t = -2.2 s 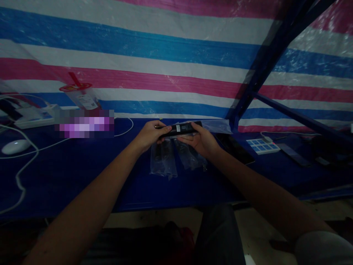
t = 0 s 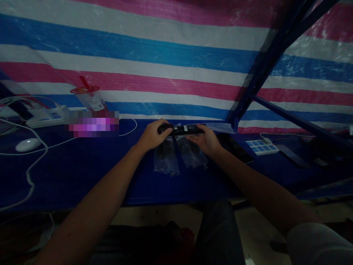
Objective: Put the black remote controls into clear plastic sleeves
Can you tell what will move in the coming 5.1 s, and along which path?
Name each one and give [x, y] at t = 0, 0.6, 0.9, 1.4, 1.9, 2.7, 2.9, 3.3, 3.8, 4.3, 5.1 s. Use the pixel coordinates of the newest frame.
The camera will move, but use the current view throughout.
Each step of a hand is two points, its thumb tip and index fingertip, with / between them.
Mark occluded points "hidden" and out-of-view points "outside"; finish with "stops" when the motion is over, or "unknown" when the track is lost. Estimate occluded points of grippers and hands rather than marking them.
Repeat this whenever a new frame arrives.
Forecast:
black remote control: [185, 130] [184, 131] [184, 131] [184, 131] [184, 128] [184, 127] [183, 127] [165, 120] [162, 117] [160, 122] [168, 124]
left hand: [171, 130]/[171, 126] [175, 137]/[176, 129] [174, 137]/[175, 129] [173, 138]/[175, 130] [174, 130]/[174, 126] [173, 129]/[170, 127] [173, 128]/[170, 127] [153, 119]/[152, 118] [148, 115]/[146, 116] [146, 116]/[144, 118] [155, 120]/[153, 120]
right hand: [196, 125]/[197, 126] [196, 126]/[196, 126] [196, 126]/[196, 127] [194, 127]/[194, 127] [194, 125]/[195, 123] [192, 125]/[194, 123] [193, 125]/[194, 122] [207, 118]/[200, 119] [204, 120]/[201, 119] [205, 119]/[202, 117] [199, 121]/[197, 120]

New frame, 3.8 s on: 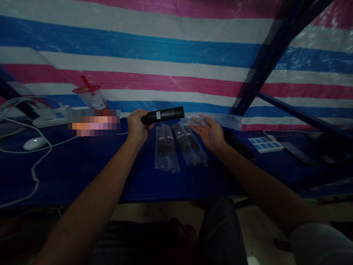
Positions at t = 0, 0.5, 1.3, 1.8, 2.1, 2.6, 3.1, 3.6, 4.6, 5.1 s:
black remote control: [162, 115] [161, 120] [168, 122] [178, 123] [182, 122] [177, 122] [177, 122] [179, 124] [174, 122] [172, 118]
clear plastic sleeve: [213, 121] [213, 120] [207, 121] [206, 122] [206, 123] [201, 120] [203, 120] [204, 121] [199, 119] [198, 119]
left hand: [148, 113]/[146, 114] [146, 114]/[144, 116] [155, 118]/[153, 118] [165, 119]/[167, 119] [167, 119]/[169, 120] [164, 119]/[165, 119] [164, 119]/[164, 118] [164, 118]/[166, 118] [160, 117]/[163, 117] [160, 113]/[155, 117]
right hand: [204, 117]/[201, 116] [206, 116]/[202, 114] [200, 118]/[197, 117] [191, 125]/[192, 120] [189, 126]/[192, 121] [199, 117]/[198, 114] [202, 115]/[198, 115] [204, 114]/[198, 113] [205, 113]/[196, 116] [207, 114]/[196, 114]

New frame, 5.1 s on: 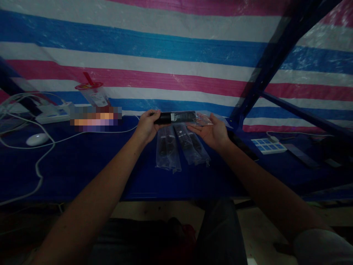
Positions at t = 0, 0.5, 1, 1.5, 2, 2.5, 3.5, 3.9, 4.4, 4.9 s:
black remote control: [175, 117] [175, 120] [177, 123] [177, 123] [180, 125] [182, 124] [183, 121] [181, 120] [181, 121] [190, 124]
clear plastic sleeve: [200, 119] [199, 120] [198, 122] [197, 122] [201, 124] [202, 123] [201, 124] [195, 126] stops
left hand: [162, 112]/[157, 115] [162, 114]/[164, 115] [165, 116]/[166, 118] [166, 117]/[167, 119] [165, 118]/[173, 119] [166, 122]/[172, 119] [171, 123]/[170, 117] [175, 123]/[174, 119] [173, 122]/[164, 108] [169, 122]/[175, 120]
right hand: [210, 113]/[198, 114] [206, 113]/[196, 115] [197, 118]/[195, 119] [195, 122]/[195, 120] [195, 122]/[197, 121] [204, 116]/[196, 119] [197, 122]/[198, 120] [194, 124]/[193, 121] [196, 126]/[193, 122] [200, 121]/[198, 120]

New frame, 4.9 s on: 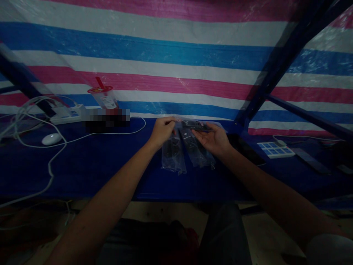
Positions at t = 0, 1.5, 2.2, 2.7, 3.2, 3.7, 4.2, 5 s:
black remote control: [196, 127] [178, 125] hidden hidden [147, 140] stops
clear plastic sleeve: [199, 127] [167, 136] [146, 152] [144, 144] stops
black remote control: [172, 152] [172, 152] [172, 152] [172, 152] [170, 154] [165, 153] [177, 149] [169, 142]
clear plastic sleeve: [173, 155] [173, 155] [173, 155] [173, 155] [170, 157] [166, 156] [177, 152] [170, 140]
black remote in clear sleeve: [178, 154] [178, 154] [178, 154] [178, 154] [177, 157] [170, 157] [183, 154] [189, 150]
left hand: [174, 124]/[181, 122] [176, 136]/[177, 123] [162, 130]/[159, 126] [180, 137]/[177, 129] [186, 141]/[177, 131] [180, 138]/[174, 128] [179, 138]/[182, 133] [180, 132]/[176, 127]
right hand: [205, 124]/[203, 122] [188, 135]/[183, 131] [195, 132]/[193, 133] [196, 132]/[194, 133] [194, 134]/[192, 135] [194, 136]/[190, 137] [189, 139]/[185, 138] [192, 133]/[191, 137]

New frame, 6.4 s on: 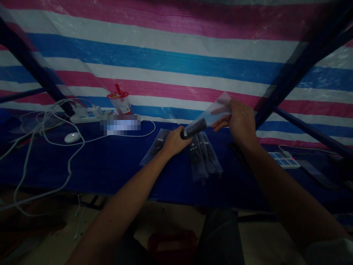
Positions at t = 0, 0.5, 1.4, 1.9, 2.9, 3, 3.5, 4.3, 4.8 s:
black remote control: [194, 130] [193, 129] [199, 126] [202, 134] [205, 136] stops
clear plastic sleeve: [208, 116] [218, 124] [215, 133] [223, 139] [227, 140] [227, 141] [229, 142] stops
black battery cover: hidden hidden hidden hidden hidden hidden [191, 135] [182, 125] [181, 126]
left hand: [191, 138]/[187, 136] [186, 135]/[183, 131] [196, 136]/[186, 128] [198, 142]/[191, 132] [195, 134]/[188, 136] [195, 134]/[189, 136] [196, 138]/[193, 131] [190, 128]/[187, 124] [190, 129]/[186, 125]
right hand: [230, 96]/[216, 104] [221, 120]/[216, 119] [216, 127]/[208, 127] [207, 132]/[203, 131] [209, 133]/[209, 132] [209, 133]/[209, 131] [212, 132]/[211, 132] [215, 132]/[215, 132] [215, 132]/[214, 133]

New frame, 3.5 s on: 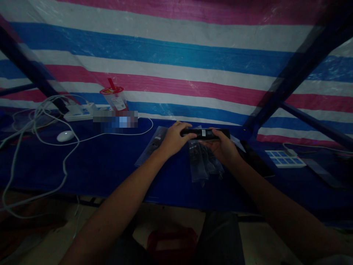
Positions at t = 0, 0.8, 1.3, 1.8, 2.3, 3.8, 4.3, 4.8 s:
black remote control: [206, 134] [207, 134] [207, 135] [206, 135] [206, 136] [204, 135] [186, 131] [173, 128]
clear plastic sleeve: [231, 141] [232, 139] [232, 141] [232, 140] [233, 140] [231, 138] [218, 135] [216, 133]
black battery cover: [190, 132] [180, 123] [179, 124] [189, 134] [191, 135] hidden hidden hidden
left hand: [195, 136]/[193, 129] [189, 125]/[186, 121] [189, 127]/[185, 122] [193, 140]/[193, 132] [194, 143]/[197, 133] [191, 134]/[190, 134] [173, 126]/[174, 125] [157, 120]/[160, 121]
right hand: [212, 130]/[212, 130] [216, 130]/[216, 130] [216, 130]/[215, 131] [214, 130]/[213, 131] [213, 131]/[213, 132] [217, 126]/[211, 130] [227, 125]/[217, 128] [225, 127]/[217, 128]

